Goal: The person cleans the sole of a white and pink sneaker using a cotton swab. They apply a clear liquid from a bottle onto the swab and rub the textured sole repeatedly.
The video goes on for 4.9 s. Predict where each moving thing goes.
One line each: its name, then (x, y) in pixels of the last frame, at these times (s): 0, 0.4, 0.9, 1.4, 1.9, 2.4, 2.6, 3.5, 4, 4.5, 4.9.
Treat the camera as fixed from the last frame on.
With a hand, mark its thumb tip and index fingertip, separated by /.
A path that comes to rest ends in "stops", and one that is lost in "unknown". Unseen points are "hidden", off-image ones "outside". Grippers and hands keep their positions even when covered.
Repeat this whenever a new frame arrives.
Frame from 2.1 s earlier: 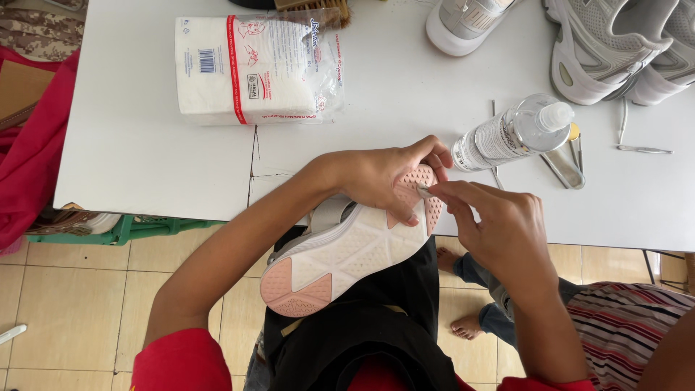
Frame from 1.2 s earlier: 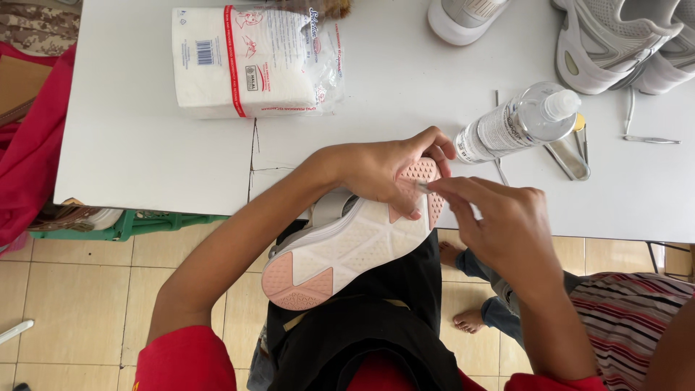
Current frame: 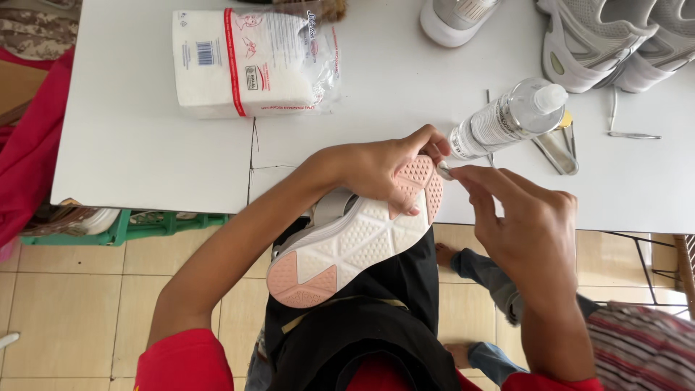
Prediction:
cotton swab with metal handle: (451, 174) (428, 181) (446, 179) (438, 181) (434, 181) (432, 182) (432, 181) (431, 181) (422, 176) (426, 181) (432, 172)
right hand: (468, 176)/(453, 178) (444, 182)/(433, 183) (465, 180)/(449, 179) (457, 181)/(441, 178) (451, 183)/(437, 180) (451, 185)/(438, 181) (452, 184)/(438, 180) (450, 183)/(440, 184) (444, 180)/(431, 181) (443, 185)/(435, 185) (447, 175)/(437, 175)

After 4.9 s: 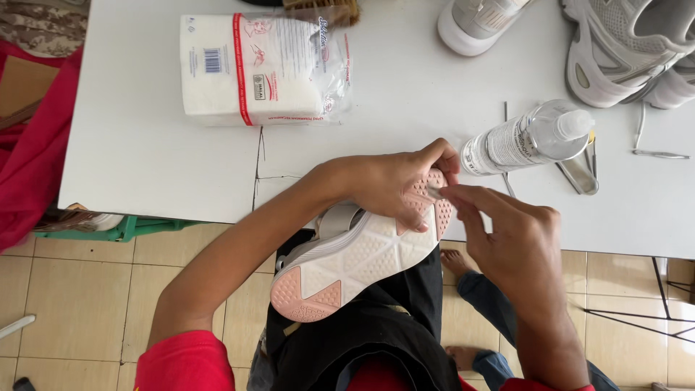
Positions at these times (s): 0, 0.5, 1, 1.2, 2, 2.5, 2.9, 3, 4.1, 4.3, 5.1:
cotton swab with metal handle: (440, 194) (456, 193) (428, 203) (453, 194) (439, 201) (446, 194) (449, 184) (448, 196) (429, 197) (450, 187) (443, 201)
left hand: (421, 232)/(445, 178) (419, 232)/(453, 178) (420, 236)/(447, 182) (422, 234)/(447, 179) (421, 232)/(450, 180) (423, 232)/(450, 171) (424, 235)/(453, 165) (424, 233)/(454, 166) (424, 233)/(451, 170) (424, 233)/(451, 169) (422, 233)/(453, 176)
right hand: (455, 198)/(444, 197) (472, 196)/(453, 193) (447, 206)/(435, 210) (471, 195)/(457, 197) (464, 202)/(445, 199) (464, 195)/(450, 191) (472, 187)/(455, 182) (471, 194)/(453, 188) (456, 199)/(435, 196) (464, 192)/(452, 188) (463, 202)/(445, 197)

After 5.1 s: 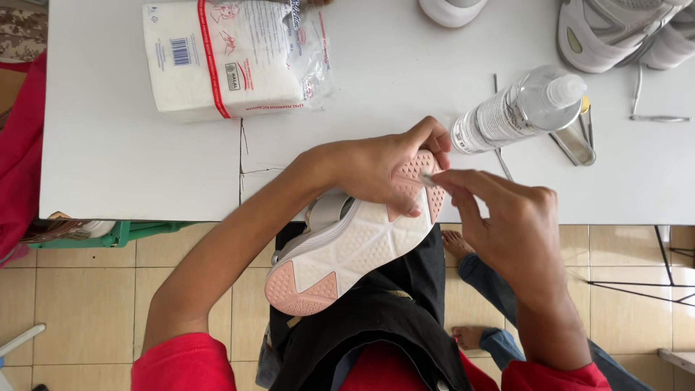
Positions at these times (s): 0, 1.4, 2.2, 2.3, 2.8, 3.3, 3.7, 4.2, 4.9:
cotton swab with metal handle: (433, 181) (429, 182) (435, 183) (430, 180) (444, 185) (450, 176) (415, 179) (447, 174) (445, 188)
left hand: (413, 216)/(443, 155) (410, 211)/(442, 167) (417, 220)/(438, 167) stops
right hand: (454, 181)/(435, 177) (465, 189)/(434, 182) (451, 185)/(439, 184) (449, 186)/(435, 187) (460, 182)/(445, 182) (468, 183)/(454, 187) (432, 181)/(420, 183) (461, 175)/(448, 171) (458, 186)/(445, 189)

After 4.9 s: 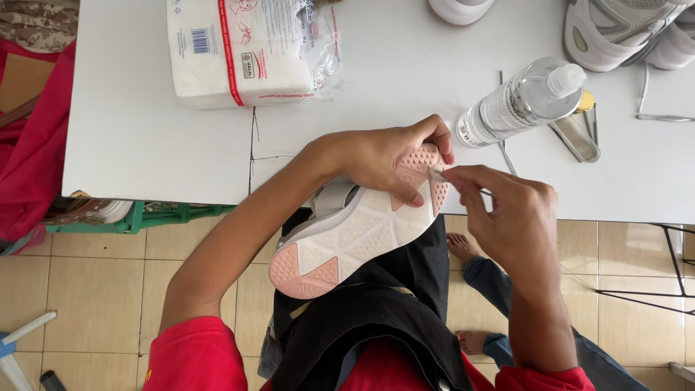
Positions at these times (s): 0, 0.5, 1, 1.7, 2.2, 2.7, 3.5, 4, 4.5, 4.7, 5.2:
cotton swab with metal handle: (447, 179) (444, 176) (450, 173) (449, 174) (453, 172) (432, 177) (449, 183) (434, 175) (446, 176) (461, 168) (467, 171)
left hand: (418, 210)/(439, 158) (417, 209)/(437, 158) (418, 209)/(434, 157) (416, 204)/(439, 156) (417, 208)/(435, 155) (420, 207)/(439, 155) (418, 207)/(440, 154) (419, 208)/(438, 153) (419, 208)/(437, 157) (437, 211)/(459, 148) (454, 169)/(450, 164)
right hand: (460, 177)/(447, 180) (457, 173)/(446, 176) (467, 172)/(454, 173) (464, 171)/(450, 169) (469, 174)/(455, 175) (456, 181)/(441, 180) (468, 177)/(452, 174) (451, 180)/(438, 180) (458, 174)/(448, 175) (468, 165)/(459, 163) (472, 173)/(467, 166)

